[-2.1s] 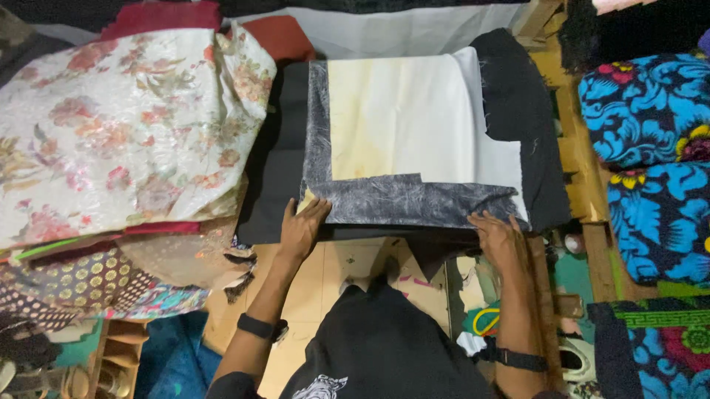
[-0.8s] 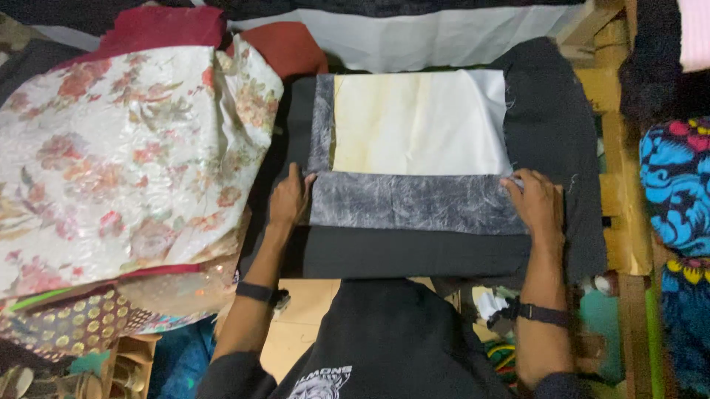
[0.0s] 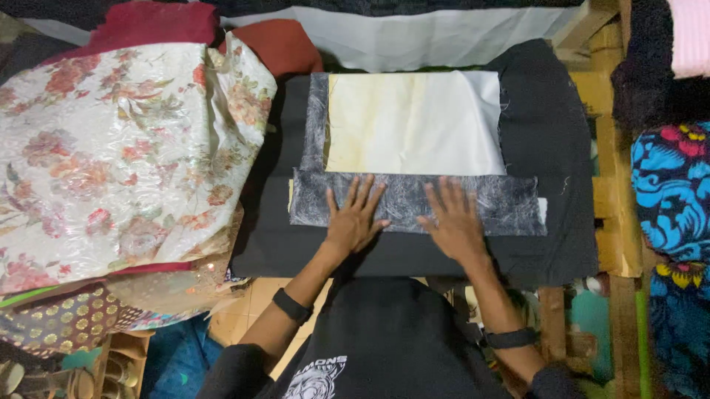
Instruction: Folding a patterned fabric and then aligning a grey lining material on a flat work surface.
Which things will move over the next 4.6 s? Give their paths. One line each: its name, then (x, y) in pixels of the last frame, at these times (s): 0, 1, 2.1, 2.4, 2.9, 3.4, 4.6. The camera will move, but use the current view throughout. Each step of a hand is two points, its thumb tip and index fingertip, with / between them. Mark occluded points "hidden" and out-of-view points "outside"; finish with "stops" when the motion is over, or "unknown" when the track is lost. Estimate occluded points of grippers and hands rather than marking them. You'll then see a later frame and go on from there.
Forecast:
grey patterned fabric with white backing: (410, 157) (404, 160) (408, 162) (408, 164) (404, 169) (393, 189) (395, 166)
left hand: (389, 221)/(380, 184) (383, 227)/(372, 184) (309, 224)/(322, 205) (307, 226)/(319, 209) (303, 229)/(311, 211) (277, 267)/(296, 249) (291, 183)/(268, 167)
right hand: (419, 218)/(430, 184) (487, 161)/(506, 148) (474, 226)/(471, 219) (480, 222)/(478, 214) (492, 237)/(483, 213) (495, 278)/(481, 255) (511, 203)/(520, 190)

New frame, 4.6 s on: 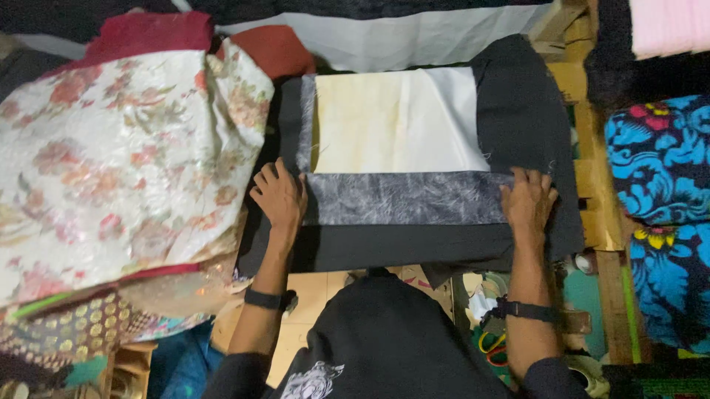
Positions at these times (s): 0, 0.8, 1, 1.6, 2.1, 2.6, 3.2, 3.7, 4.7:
grey patterned fabric with white backing: (397, 153) (393, 149) (402, 140) (406, 129) (407, 121) (402, 150) (401, 157) (398, 172) (399, 159)
left hand: (300, 174)/(279, 160) (481, 101)/(484, 99) (497, 75)/(503, 75) (478, 69)/(510, 41) (470, 112)/(483, 77) (346, 227)/(343, 194) (317, 226)/(327, 203) (310, 241)/(323, 224) (303, 178)/(287, 184)
right hand: (506, 183)/(515, 171) (472, 123)/(471, 125) (501, 106)/(505, 110) (501, 108)/(502, 112) (479, 132)/(490, 113) (435, 231)/(443, 196) (462, 216)/(457, 202) (479, 244)/(469, 231) (484, 184)/(490, 181)

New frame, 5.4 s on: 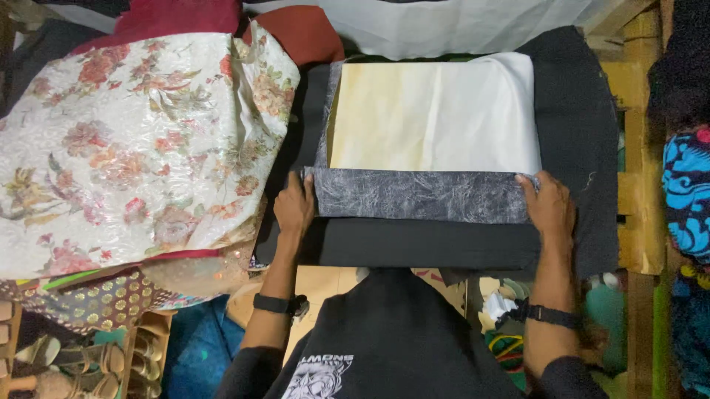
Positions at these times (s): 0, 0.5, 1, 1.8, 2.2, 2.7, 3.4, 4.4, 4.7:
grey patterned fabric with white backing: (426, 144) (428, 143) (425, 148) (428, 152) (427, 157) (416, 177) (415, 172) (423, 149) (410, 144)
left hand: (309, 180)/(298, 179) (378, 193)/(373, 170) (379, 236)/(377, 187) (343, 216)/(352, 193) (317, 213)/(325, 194) (302, 269)/(316, 254) (311, 196)/(295, 192) (401, 152)/(389, 148) (485, 109)/(483, 102)
right hand: (517, 177)/(532, 185) (428, 197)/(434, 170) (476, 206)/(515, 176) (479, 214)/(473, 193) (513, 224)/(507, 205) (523, 275)/(510, 254) (526, 217)/(540, 212) (508, 154)/(524, 140) (513, 112)/(530, 107)

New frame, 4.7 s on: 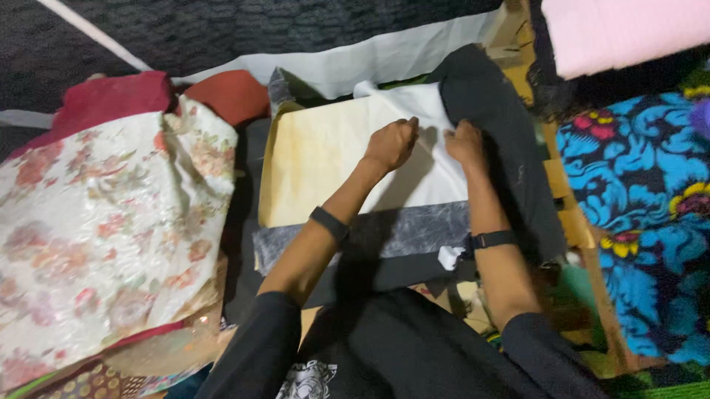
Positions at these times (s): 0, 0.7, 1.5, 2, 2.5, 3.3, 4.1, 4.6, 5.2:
grey patterned fabric with white backing: (361, 177) (372, 157) (374, 170) (374, 163) (384, 170) (374, 198) (366, 176) stops
left hand: (415, 136)/(411, 130) (462, 100)/(479, 68) (437, 135)/(450, 107) (444, 206)/(446, 172) (337, 285)/(330, 232) (287, 293)/(295, 270) (271, 255)/(257, 258) (267, 249)/(257, 249) (275, 248)/(255, 249)
right hand: (448, 129)/(462, 121) (475, 114)/(482, 112) (456, 137)/(470, 120) (463, 155)/(472, 140) (431, 261)/(429, 216) (463, 262)/(454, 248) (472, 228)/(498, 211) (484, 213)/(498, 206) (486, 211)/(505, 209)

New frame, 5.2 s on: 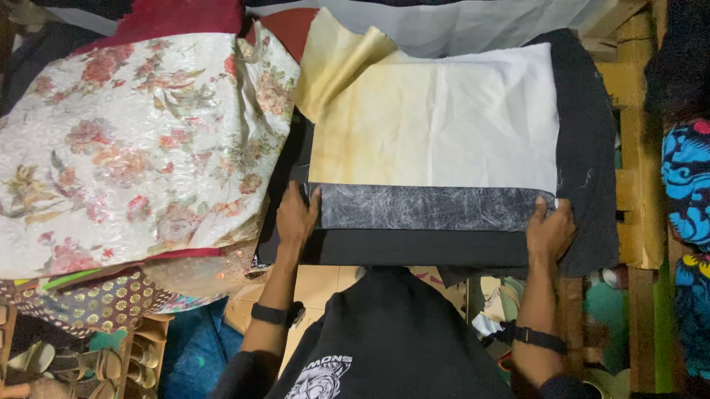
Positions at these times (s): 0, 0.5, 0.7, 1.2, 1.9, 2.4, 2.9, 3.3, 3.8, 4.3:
grey patterned fabric with white backing: (430, 137) (432, 134) (428, 133) (429, 135) (424, 136) (423, 140) (429, 181) (428, 173) (429, 163) (429, 162)
left hand: (317, 186)/(296, 184) (328, 189)/(308, 174) (379, 215)/(373, 183) (378, 215)/(346, 175) (359, 209)/(370, 193) (320, 223)/(331, 203) (323, 267)/(324, 252) (318, 219)/(307, 210) (313, 202)/(305, 205) (314, 199)/(306, 198)
right hand: (539, 198)/(558, 201) (453, 189)/(466, 171) (384, 228)/(384, 196) (508, 201)/(542, 180) (481, 217)/(473, 191) (497, 227)/(484, 203) (517, 266)/(507, 248) (531, 219)/(539, 215) (526, 198)/(545, 200) (520, 198)/(557, 191)

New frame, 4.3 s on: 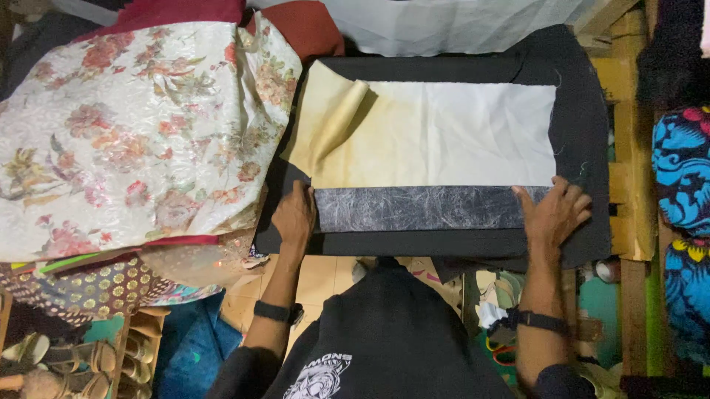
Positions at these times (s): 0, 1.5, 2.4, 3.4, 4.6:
grey patterned fabric with white backing: (426, 153) (420, 188) (430, 172) (428, 160) (403, 146)
left hand: (312, 189)/(304, 189) (361, 250)/(370, 233) (354, 176)/(329, 167) (340, 165)/(319, 141) (285, 175)/(278, 140)
right hand: (516, 190)/(552, 183) (494, 263)/(481, 236) (518, 200)/(548, 198) (391, 168)/(393, 140) (303, 136)/(287, 109)

